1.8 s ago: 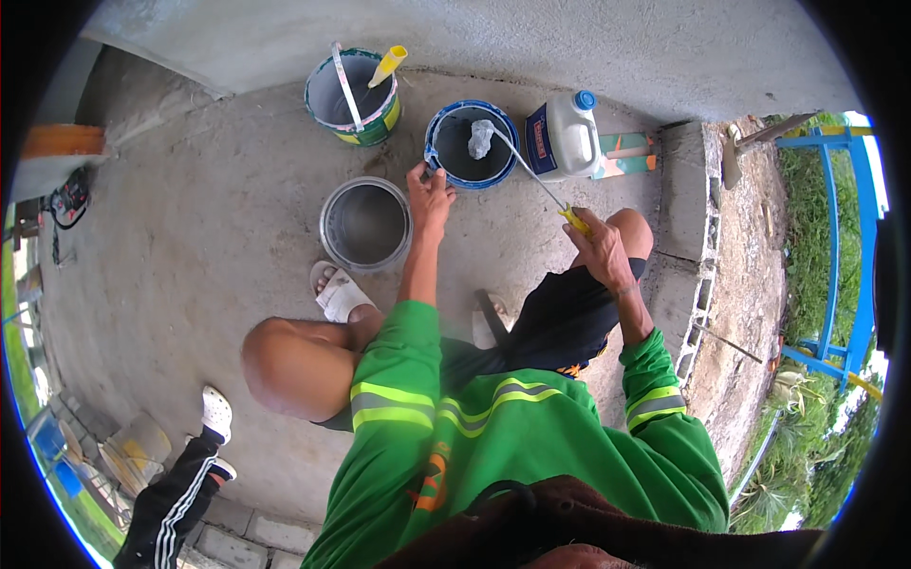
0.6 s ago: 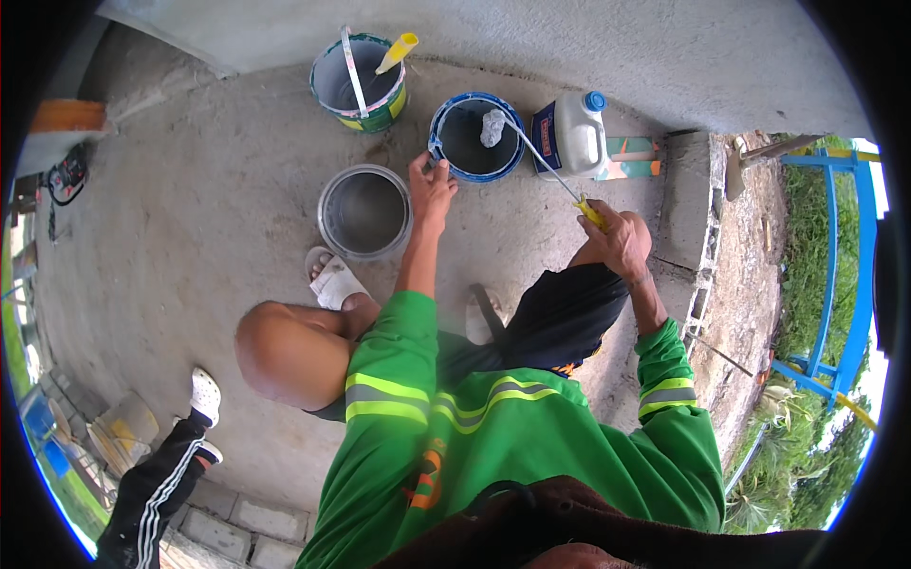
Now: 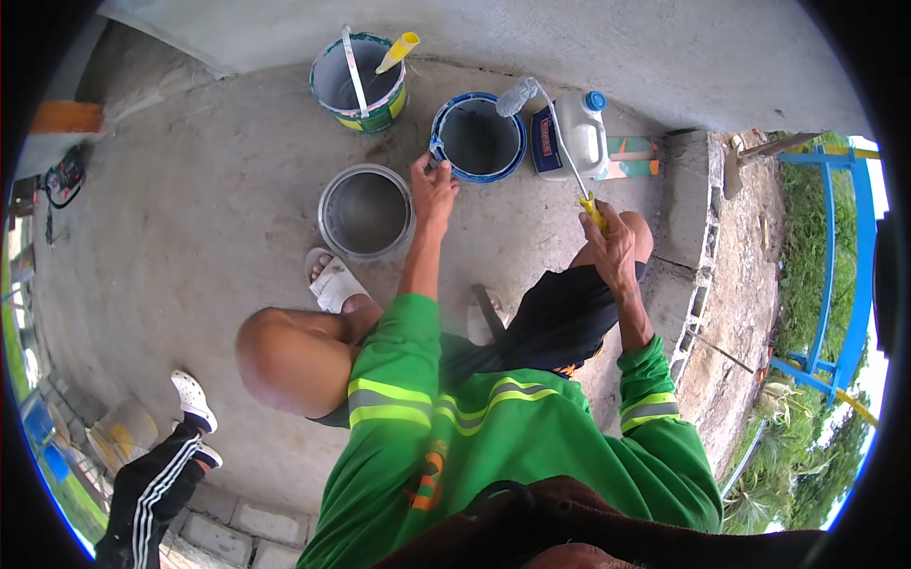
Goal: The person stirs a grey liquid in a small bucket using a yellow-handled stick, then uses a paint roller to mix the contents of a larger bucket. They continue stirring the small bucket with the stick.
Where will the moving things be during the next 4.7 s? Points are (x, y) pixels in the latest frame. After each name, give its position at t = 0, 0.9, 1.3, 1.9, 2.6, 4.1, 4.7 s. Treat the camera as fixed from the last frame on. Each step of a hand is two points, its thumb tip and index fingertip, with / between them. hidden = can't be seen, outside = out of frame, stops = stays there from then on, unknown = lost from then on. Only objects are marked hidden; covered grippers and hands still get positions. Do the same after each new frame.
small paint roller with yellow handle: (565, 154) (548, 167) (567, 160) (562, 154) (569, 157) (564, 168) (563, 164)
right hand: (580, 219)/(586, 207) (579, 211)/(585, 200) (605, 208)/(610, 193) (600, 197)/(602, 184) (608, 202)/(611, 187) (589, 216)/(597, 206) (586, 212)/(593, 203)

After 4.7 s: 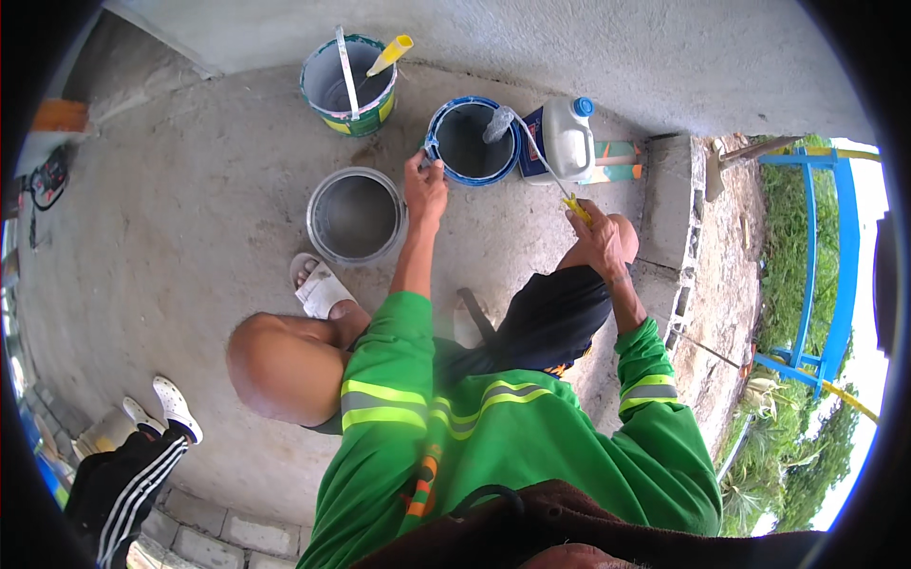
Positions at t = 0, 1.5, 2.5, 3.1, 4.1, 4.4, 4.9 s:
small paint roller with yellow handle: (548, 168) (548, 165) (565, 162) (555, 164) (550, 205) (538, 204) (538, 174)
right hand: (571, 215)/(577, 206) (573, 214)/(580, 201) (565, 214)/(569, 208) (569, 220)/(579, 207) (598, 241)/(595, 221) (589, 247)/(585, 230) (571, 221)/(577, 206)

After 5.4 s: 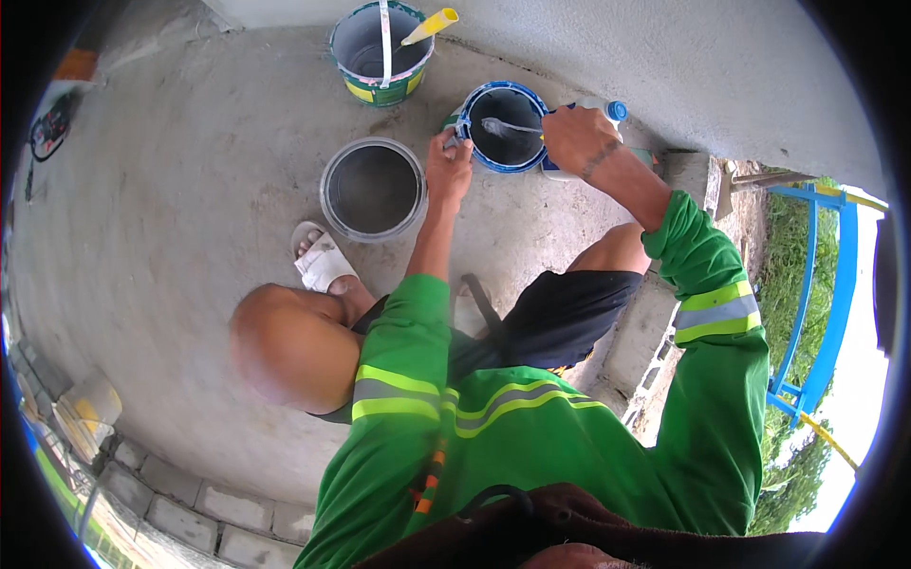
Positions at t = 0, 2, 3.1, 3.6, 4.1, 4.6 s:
small paint roller with yellow handle: (532, 131) (395, 182) (388, 178) (393, 182) (391, 205) (376, 198)
left hand: (468, 139)/(449, 131) (163, 146)/(138, 101) (163, 181)/(127, 131) (181, 182)/(153, 133) (203, 171)/(178, 114) (212, 174)/(186, 117)
right hand: (561, 142)/(563, 143) (412, 179)/(420, 181) (398, 191)/(406, 178) (418, 181)/(413, 179) (405, 208)/(403, 202) (400, 200)/(401, 197)

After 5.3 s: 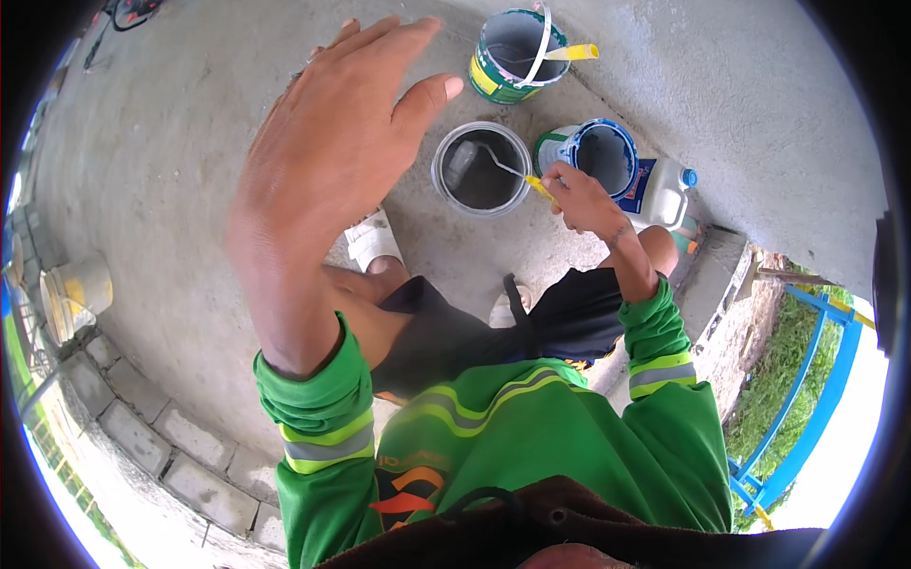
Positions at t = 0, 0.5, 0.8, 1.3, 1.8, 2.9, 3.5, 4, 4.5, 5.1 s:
small paint roller with yellow handle: (512, 171) (487, 160) (498, 163) (503, 171) (510, 158) (494, 150) (487, 169) (500, 172) (501, 166) (477, 161)
right hand: (545, 180)/(548, 187) (498, 171)/(499, 165) (501, 184)/(510, 186) (506, 189)/(515, 178) (518, 152)/(535, 144) (473, 128)/(489, 149) (464, 154)/(483, 173) (481, 158)/(499, 177) (481, 151)/(499, 168) (452, 147)/(473, 156)

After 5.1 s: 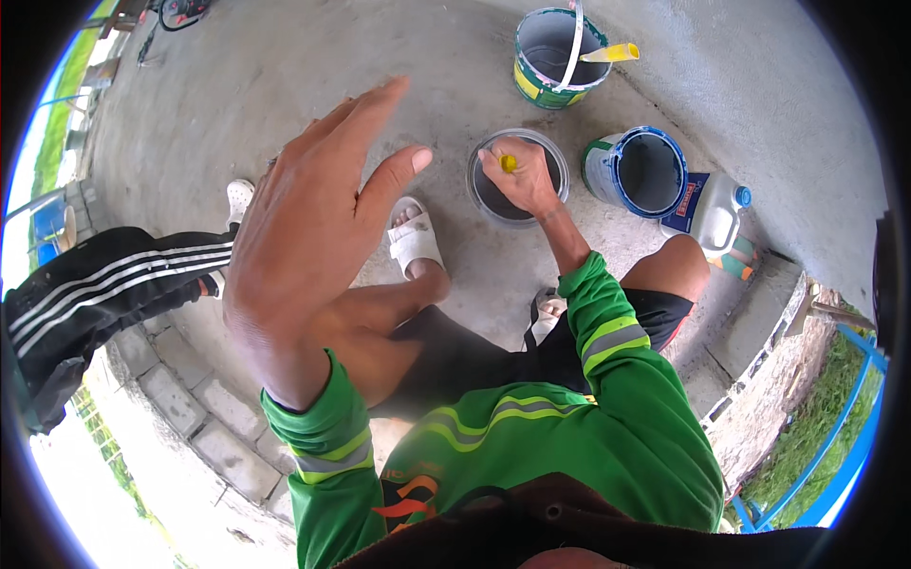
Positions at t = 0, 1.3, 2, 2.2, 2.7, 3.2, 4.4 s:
small paint roller with yellow handle: (508, 169) (517, 164) (508, 205) (539, 177) (524, 183) (517, 166) (539, 165)
left hand: (416, 152)/(393, 87) (405, 166)/(381, 100) (393, 167)/(374, 99) (382, 165)/(362, 101) (404, 162)/(383, 96) (401, 167)/(383, 101) (394, 174)/(373, 109)
right hand: (481, 155)/(504, 164) (497, 150)/(520, 164) (486, 216)/(503, 214) (533, 153)/(540, 180) (527, 173)/(531, 192) (494, 166)/(504, 166) (519, 147)/(532, 164)

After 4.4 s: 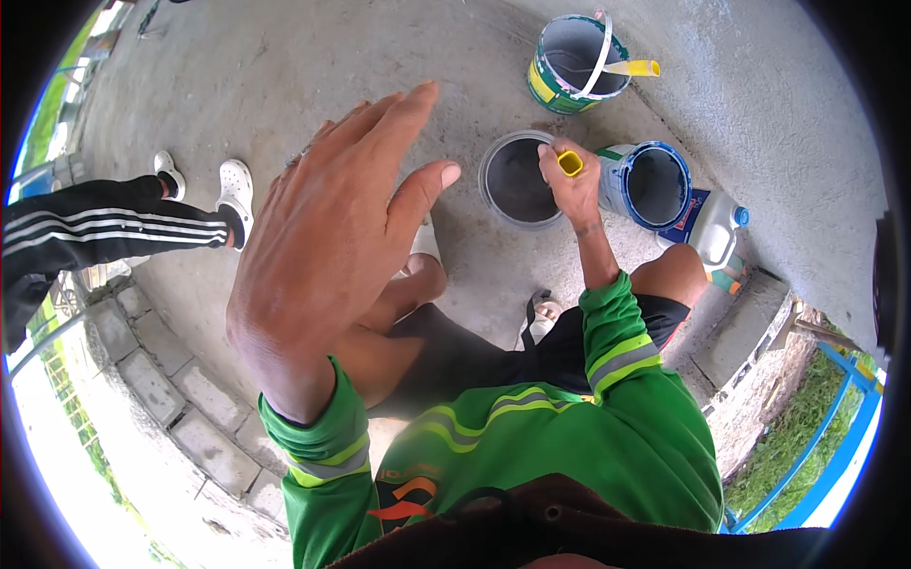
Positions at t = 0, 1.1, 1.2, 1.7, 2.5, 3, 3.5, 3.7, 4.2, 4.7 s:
small paint roller with yellow handle: (555, 169) (536, 168) (528, 161) (545, 173) (533, 170) (546, 155) (555, 158) (552, 175) (538, 210) (549, 187)
right hand: (537, 149)/(548, 167) (511, 157)/(528, 169) (506, 145)/(524, 158) (522, 158)/(533, 174) (509, 155)/(526, 170) (527, 138)/(540, 155) (539, 129)/(548, 145) (547, 150)/(555, 163) (537, 220)/(539, 207) (548, 204)/(548, 188)

